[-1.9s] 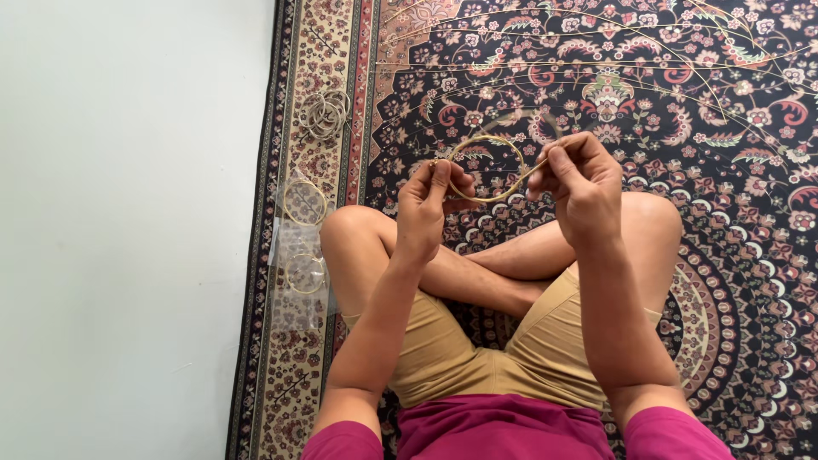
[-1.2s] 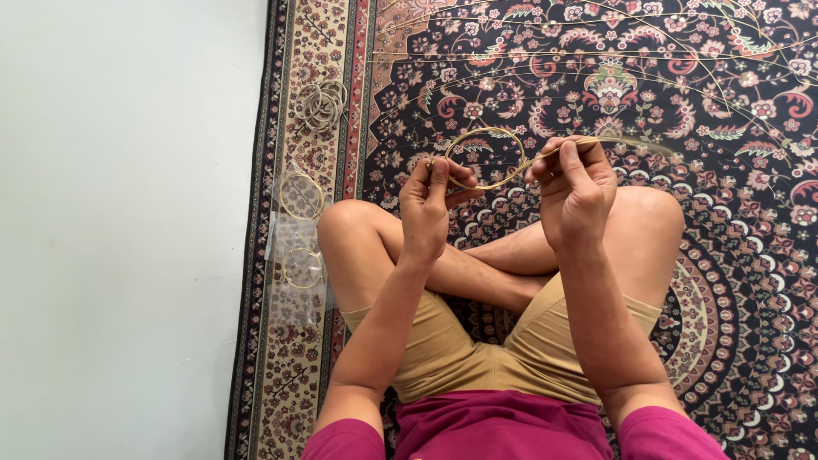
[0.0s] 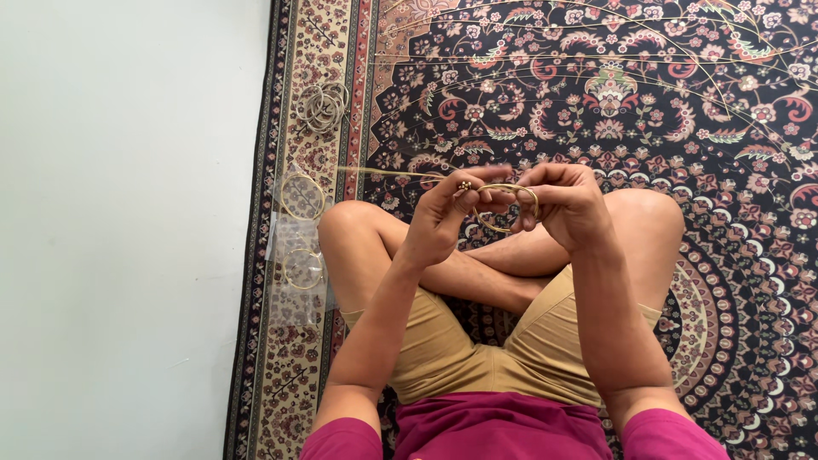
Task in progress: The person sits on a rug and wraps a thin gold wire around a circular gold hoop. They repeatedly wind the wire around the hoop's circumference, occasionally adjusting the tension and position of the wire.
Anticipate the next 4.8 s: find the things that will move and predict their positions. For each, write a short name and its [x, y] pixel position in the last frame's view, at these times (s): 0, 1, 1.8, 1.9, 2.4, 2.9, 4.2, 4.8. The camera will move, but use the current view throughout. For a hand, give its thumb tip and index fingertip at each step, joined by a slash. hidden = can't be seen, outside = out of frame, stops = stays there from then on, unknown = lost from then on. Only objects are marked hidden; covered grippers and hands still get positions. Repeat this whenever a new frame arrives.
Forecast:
coiled gold wire hoop: [504, 207] [492, 185] [483, 184] [484, 184] [490, 185] [492, 187] [498, 208] [494, 196]
left hand: [474, 192]/[488, 201] [464, 168]/[480, 172] [457, 164]/[474, 162] [455, 165]/[473, 162] [455, 170]/[474, 159] [457, 174]/[475, 173] [477, 195]/[482, 193] [465, 175]/[478, 192]
right hand: [526, 192]/[521, 188] [493, 177]/[497, 170] [502, 170]/[503, 172] [509, 169]/[509, 173] [533, 161]/[531, 170] [556, 157]/[553, 163] [519, 186]/[517, 177] [520, 169]/[510, 171]

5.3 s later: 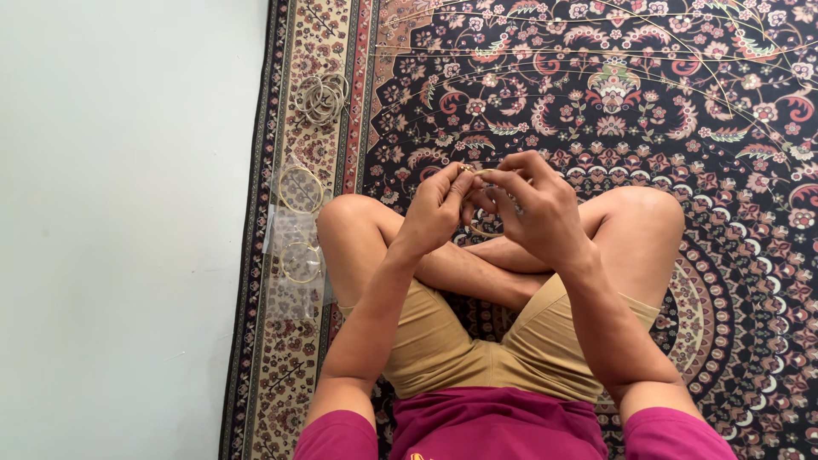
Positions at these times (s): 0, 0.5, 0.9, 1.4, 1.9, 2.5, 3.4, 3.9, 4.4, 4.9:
coiled gold wire hoop: [493, 195] [494, 205] [494, 218] [494, 209] [498, 207] [502, 211] [502, 196] [504, 180] stops
left hand: [469, 174]/[483, 189] [475, 179]/[488, 196] [484, 190]/[489, 210] [485, 187]/[491, 206] [485, 186]/[493, 192] [494, 187]/[500, 182] [479, 179]/[490, 182] [477, 167]/[496, 167] [479, 172]/[479, 172] [473, 174]/[491, 172]
right hand: [499, 183]/[486, 175] [494, 179]/[492, 190] [497, 193]/[499, 200] [520, 174]/[522, 184] [517, 171]/[525, 170] [509, 180]/[509, 175] [494, 181]/[500, 171] [485, 187]/[489, 185] [498, 189]/[503, 203] [499, 194]/[506, 204]

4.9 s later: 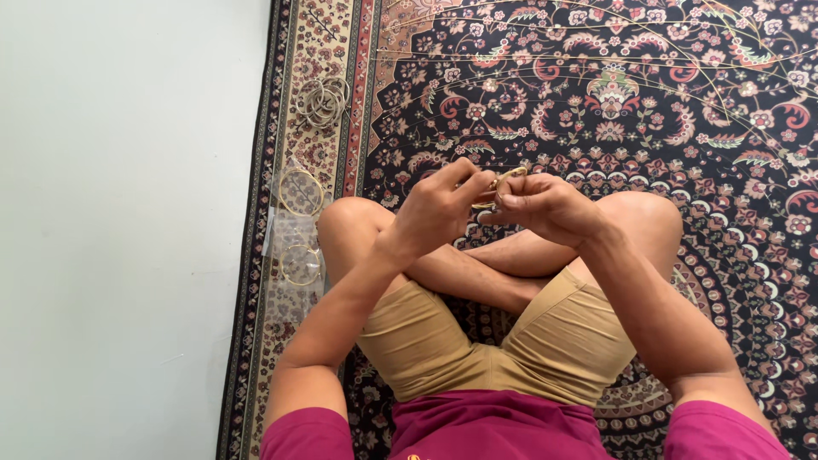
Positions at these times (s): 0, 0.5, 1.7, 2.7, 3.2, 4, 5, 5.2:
coiled gold wire hoop: [502, 188] [500, 188] [483, 142] [490, 172] [510, 172] [521, 179] [510, 172] [509, 164]
left hand: [473, 180]/[491, 178] [480, 186]/[492, 181] [457, 158]/[468, 153] [454, 166]/[468, 171] [474, 173]/[486, 174] [482, 178]/[492, 185] [471, 170]/[487, 175] [469, 165]/[484, 167]
right hand: [499, 200]/[506, 210] [487, 209]/[488, 216] [475, 183]/[473, 181] [526, 187]/[524, 171] [478, 206]/[489, 172] [489, 203]/[493, 180] [488, 199]/[488, 177] [492, 195]/[497, 171]

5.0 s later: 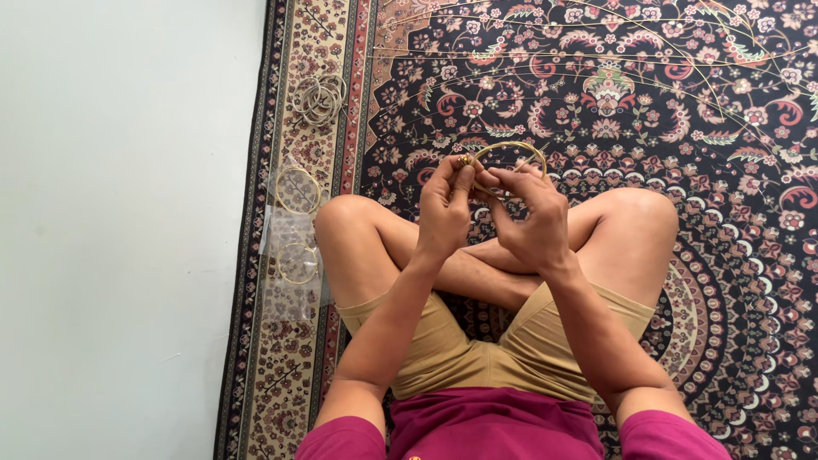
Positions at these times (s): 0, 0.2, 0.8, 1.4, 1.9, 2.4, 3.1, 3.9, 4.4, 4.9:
coiled gold wire hoop: [509, 169] [508, 160] [490, 144] [476, 149] [377, 183] [329, 216] [340, 228] [406, 192] [409, 180] [408, 171]
small clear plastic bag: [290, 295] [290, 295] [290, 295] [290, 295] [290, 295] [290, 295] [285, 315] [316, 195] [367, 189] [380, 184]
left hand: [470, 167]/[485, 171] [468, 162]/[482, 164] [454, 158]/[466, 159] [437, 169]/[448, 166] [354, 221]/[363, 214] [310, 274]/[311, 262] [315, 321]/[308, 329] [372, 215]/[363, 209] [400, 199]/[363, 180] [406, 192]/[399, 185]
right hand: [486, 195]/[487, 173] [490, 192]/[496, 168] [516, 179]/[527, 179] [515, 170]/[529, 159] [397, 194]/[395, 198] [345, 219]/[347, 221] [355, 225]/[359, 224] [439, 207]/[446, 203] [431, 202]/[436, 206] [432, 189]/[430, 190]

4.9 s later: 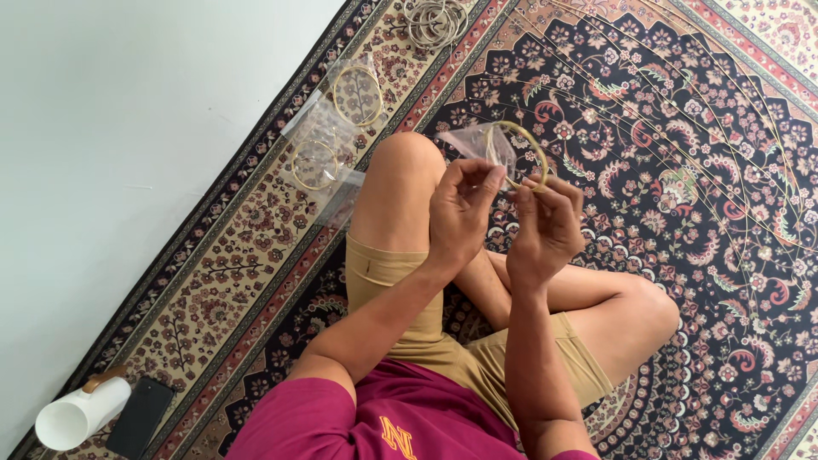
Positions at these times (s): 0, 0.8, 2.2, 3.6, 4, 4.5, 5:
coiled gold wire hoop: [516, 156] [505, 159] [494, 158] [367, 91] stops
small clear plastic bag: [479, 149] [501, 151] [503, 158] [367, 89] stops
left hand: [499, 173]/[493, 161] [509, 181]/[503, 179] [464, 152]/[460, 147] [417, 111]/[411, 104] [432, 148]/[432, 140] [436, 148]/[425, 141] [438, 144]/[427, 141]
right hand: [532, 188]/[530, 188] [519, 188]/[517, 189] [552, 172]/[559, 173] [521, 196]/[528, 189] [485, 181]/[490, 170] [473, 162]/[478, 162] [472, 166]/[478, 155]

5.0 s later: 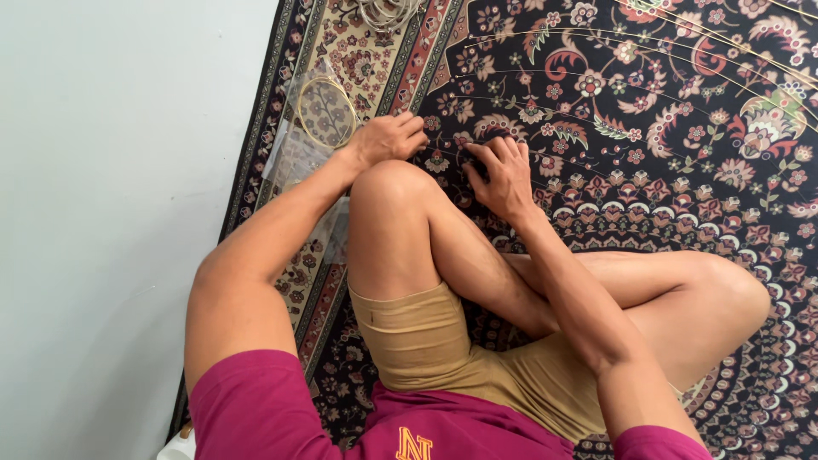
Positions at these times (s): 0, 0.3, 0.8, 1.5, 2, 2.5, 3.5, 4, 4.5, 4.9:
bunch of long thin wires: [562, 160] [551, 156] [574, 125] [556, 121] [556, 116] [594, 51] [600, 39] [622, 15] [632, 27] [640, 39]
left hand: [426, 140]/[414, 140] [445, 123]/[436, 117] [452, 86]/[460, 88] [461, 95]/[457, 95] [479, 81]/[484, 66] [475, 49]/[469, 32] [491, 19]/[495, 9] outside outside outside
right hand: [467, 165]/[470, 152] [471, 152]/[472, 148] [526, 108]/[526, 104] [480, 105]/[481, 98] [480, 90]/[479, 89] [512, 41]/[514, 38] [492, 27]/[496, 25] outside outside outside

